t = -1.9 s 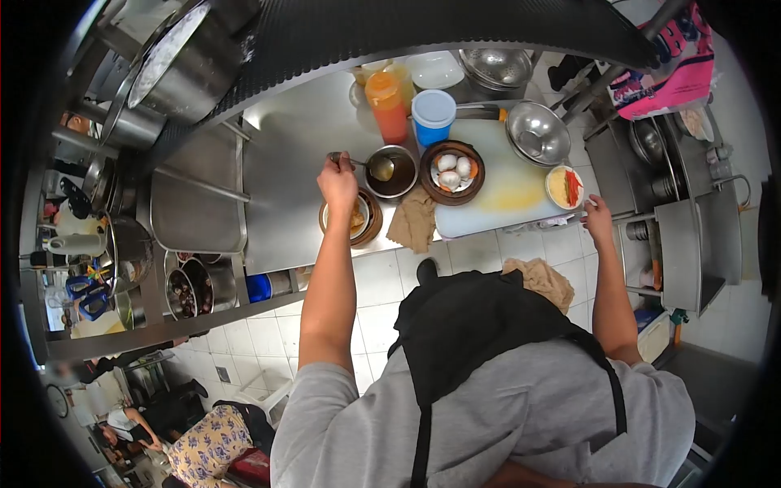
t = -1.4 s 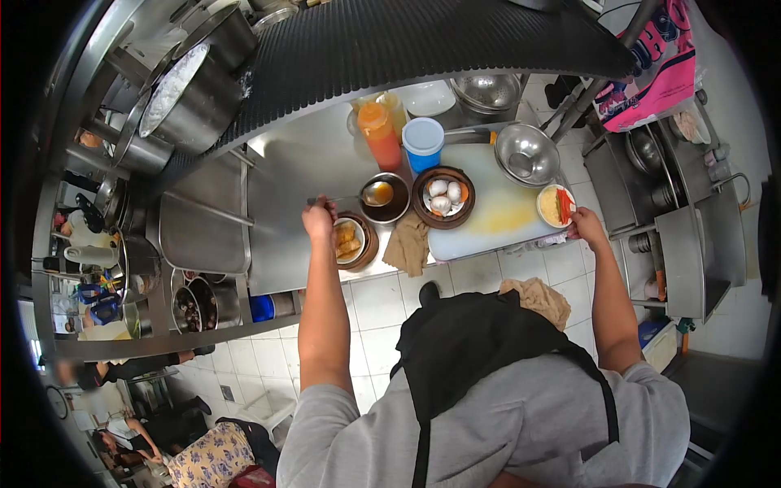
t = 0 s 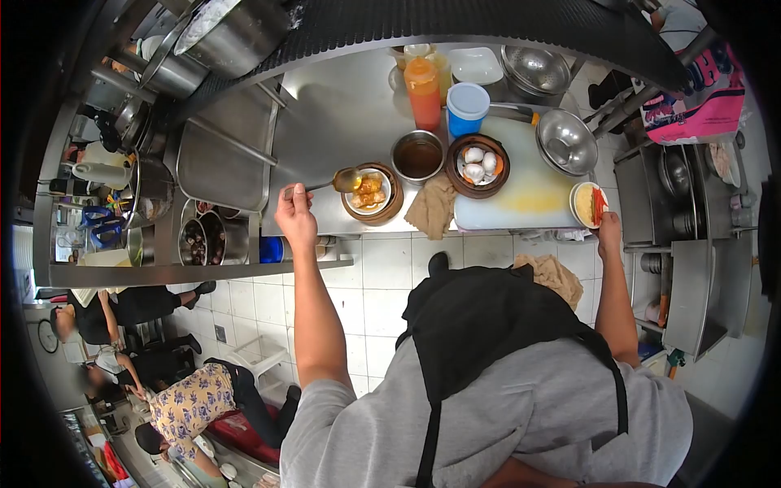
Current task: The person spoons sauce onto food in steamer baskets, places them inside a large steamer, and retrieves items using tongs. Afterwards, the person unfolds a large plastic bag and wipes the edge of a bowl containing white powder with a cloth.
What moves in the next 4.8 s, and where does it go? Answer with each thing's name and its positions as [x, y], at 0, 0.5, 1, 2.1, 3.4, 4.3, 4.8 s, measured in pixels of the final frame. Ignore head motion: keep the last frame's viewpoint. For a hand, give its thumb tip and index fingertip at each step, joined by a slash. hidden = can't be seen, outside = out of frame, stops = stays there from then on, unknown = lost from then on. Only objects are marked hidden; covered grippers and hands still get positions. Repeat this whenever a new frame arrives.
metal sauce ladle: [334, 183] [368, 155] [401, 148] [389, 130] [389, 130] hidden hidden
bamboo basket with dish of golden rolls: [371, 194] [371, 194] [371, 194] [370, 191] [484, 251] [664, 165] [645, 94]
dark bamboo basket of white dumplings: [477, 166] [477, 166] [477, 166] [477, 166] [600, 226] [709, 203] [694, 123]
small white dish of red and yellow garnish: [589, 204] [587, 214] [567, 219] [419, 151] [419, 151] hidden hidden
left hand: [297, 185]/[302, 188] [319, 155]/[324, 158] [374, 123]/[376, 131] [361, 213]/[354, 215] [458, 278]/[452, 265] [658, 171]/[652, 166] [644, 102]/[638, 101]
right hand: [604, 211]/[599, 213] [605, 222]/[600, 222] [587, 225]/[584, 225] [443, 125]/[442, 124] [626, 236]/[623, 238] [717, 217]/[714, 221] [704, 130]/[703, 136]

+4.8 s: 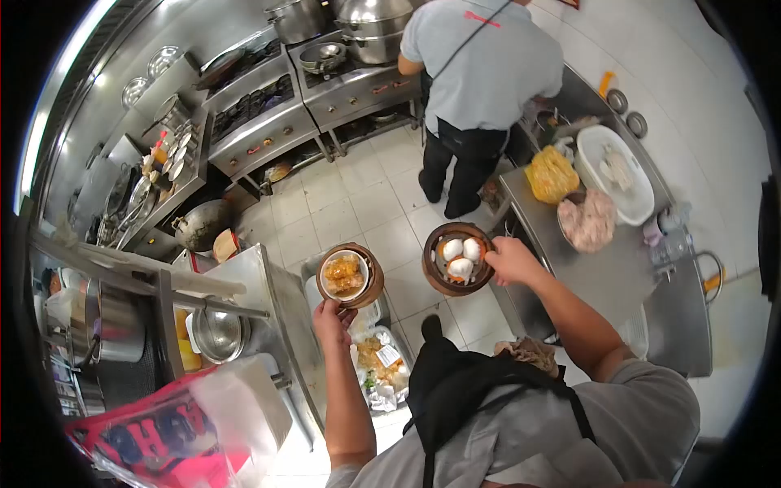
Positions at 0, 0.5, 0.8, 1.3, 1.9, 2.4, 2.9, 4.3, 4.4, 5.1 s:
bamboo basket with dish of golden rolls: [348, 276] [314, 151] [311, 66] [367, 22] [427, 25] [435, 27] stops
dark bamboo basket of white dumplings: [459, 259] [392, 173] [356, 129] [355, 100] [384, 76] [413, 56] [435, 38] [384, 4] [370, 7] [358, 17]
domed steel steamer lid: [376, 7] [376, 7] [376, 7] [376, 7] [376, 7] [376, 7] [375, 6] outside stops
left hand: [336, 302]/[336, 297] [300, 168]/[301, 170] [295, 73]/[297, 76] [352, 21]/[354, 25] [418, 23]/[419, 28] [435, 26]/[432, 30] outside outside outside [416, 5]/[417, 12]
right hand: [490, 255]/[494, 262] [407, 158]/[423, 171] [370, 111]/[382, 118] [366, 85]/[373, 93] [390, 64]/[397, 70] [416, 45]/[419, 51] [437, 30]/[438, 35] outside outside outside

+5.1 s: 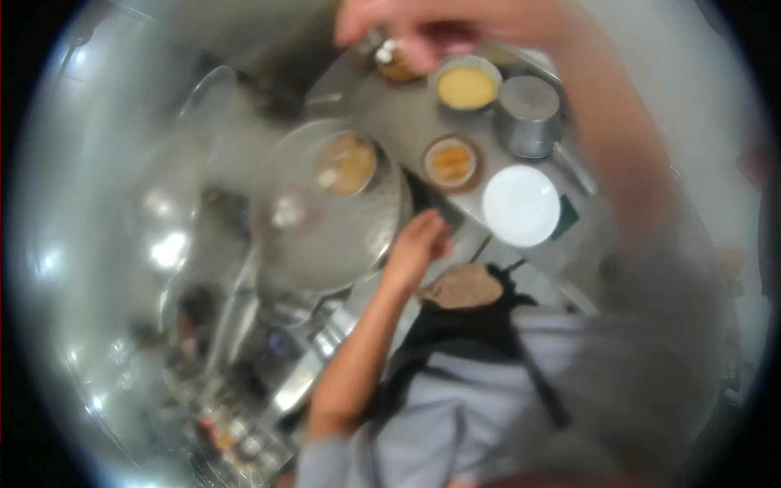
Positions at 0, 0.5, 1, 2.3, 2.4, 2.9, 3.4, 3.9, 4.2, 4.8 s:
bamboo basket with dish of golden rolls: [451, 163] [451, 164] [458, 159] [312, 260] stops
long tongs with wooden grips: hidden hidden hidden [474, 249] [468, 261] [514, 173] [389, 123] [393, 107] [393, 102] [645, 442]
steel bowl of steamed meat: [345, 165] [345, 165] [345, 165] [345, 165] [345, 165] [345, 165] [345, 165] [342, 174] [326, 186] [523, 281]
left hand: [434, 222]/[436, 215] [444, 180]/[447, 183] [445, 178]/[452, 183] [376, 294]/[353, 261] [446, 326]/[443, 267] [491, 316]/[383, 251] [277, 455]/[265, 450] [301, 435]/[286, 430] [307, 310]/[286, 298] [429, 213]/[427, 210]
right hand: [391, 41]/[364, 60] [552, 229]/[545, 231] [502, 141]/[501, 146] [474, 271]/[483, 248] [470, 291]/[479, 264] [406, 203]/[396, 174] [359, 153]/[363, 150] [362, 124]/[379, 136] [359, 120]/[370, 131] [604, 382]/[591, 385]

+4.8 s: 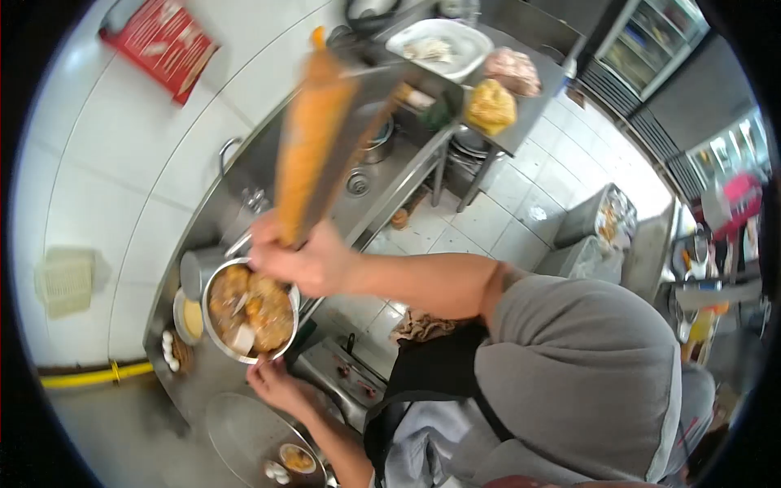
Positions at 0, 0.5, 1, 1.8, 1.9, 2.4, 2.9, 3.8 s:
long tongs with wooden grips: [311, 171] [609, 145] [611, 133] [597, 103] [616, 104] [515, 122] [380, 326] [356, 301]
steel bowl of steamed meat: [250, 310] [499, 157] [513, 150] [488, 137] [483, 143] [505, 119] stops
plastic bag of yellow food: [491, 106] [491, 106] [492, 103] [493, 81] stops
left hand: [259, 360]/[260, 360] [470, 168]/[472, 171] [476, 120]/[474, 122] [480, 110]/[470, 110] [485, 114]/[474, 111] [534, 128]/[505, 90] outside outside
right hand: [252, 257]/[273, 262] [581, 132]/[585, 147] [587, 122]/[592, 133] [575, 96]/[577, 101] [606, 99]/[602, 103] [506, 157]/[492, 136] [397, 332]/[367, 326] [372, 295]/[353, 280]

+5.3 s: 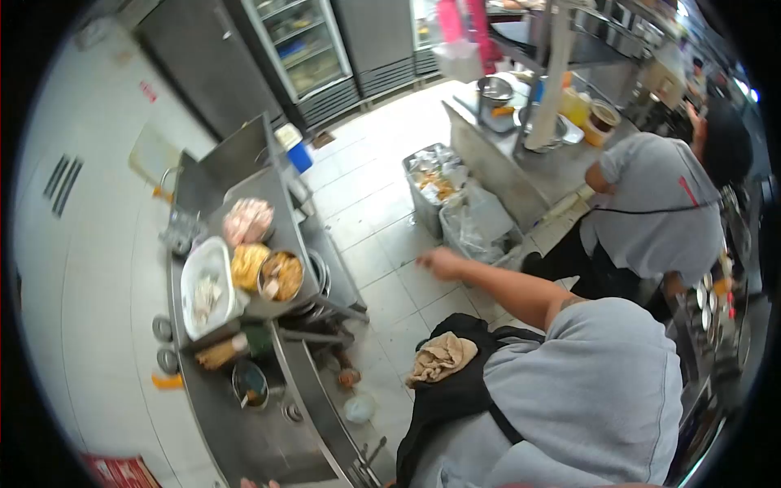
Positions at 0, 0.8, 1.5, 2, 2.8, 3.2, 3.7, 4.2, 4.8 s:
long white towel: [552, 79] [513, 60] [542, 110] hidden hidden hidden hidden hidden hidden
brown wiping cloth: hidden hidden [521, 77] [521, 77] [521, 77] [521, 77] [521, 77] [526, 71] [514, 58]
empty steel mixing bowl: hidden hidden [554, 71] [554, 71] [554, 71] [554, 71] [554, 71] [555, 75] [515, 50]
left hand: [271, 483]/[247, 481] [453, 44]/[467, 35] [393, 73]/[402, 74] [366, 88]/[365, 89] [411, 58]/[408, 61] [452, 52]/[452, 54] [463, 53]/[462, 53] [554, 71]/[558, 77] [526, 44]/[526, 51]
right hand: [427, 268]/[420, 266] [457, 90]/[456, 82] [499, 96]/[511, 104] [415, 95]/[420, 99] outside outside [520, 35]/[525, 39] [520, 68]/[524, 70] [510, 60]/[514, 64]

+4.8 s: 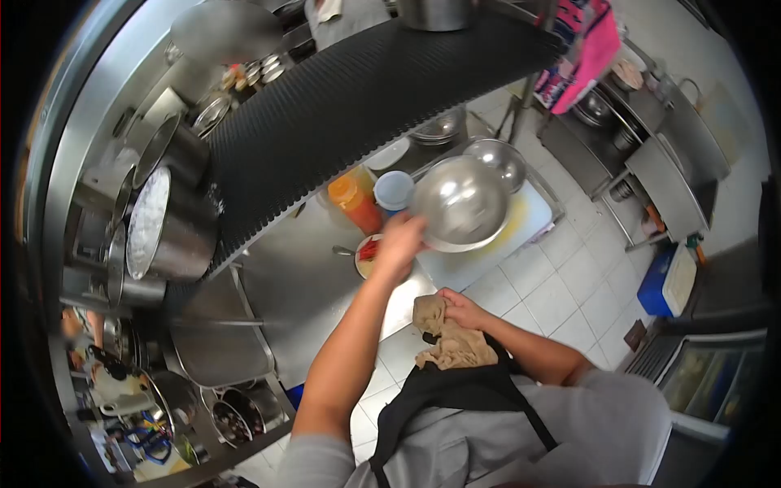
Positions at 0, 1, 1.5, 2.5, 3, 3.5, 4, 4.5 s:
brown wiping cloth: [430, 314] [273, 252] [347, 324] [425, 330] [466, 232] [463, 251] stops
empty steel mixing bowl: [460, 204] [494, 164] [494, 164] [494, 164] [494, 164] [494, 164] hidden hidden
left hand: [426, 219]/[427, 215] outside outside [383, 432]/[411, 413] [361, 462]/[369, 455] outside outside outside
right hand: [439, 312]/[432, 302] [261, 283]/[260, 270] [346, 337]/[342, 321] [421, 336]/[414, 317] [459, 239]/[463, 213] [373, 477]/[373, 466] outside outside

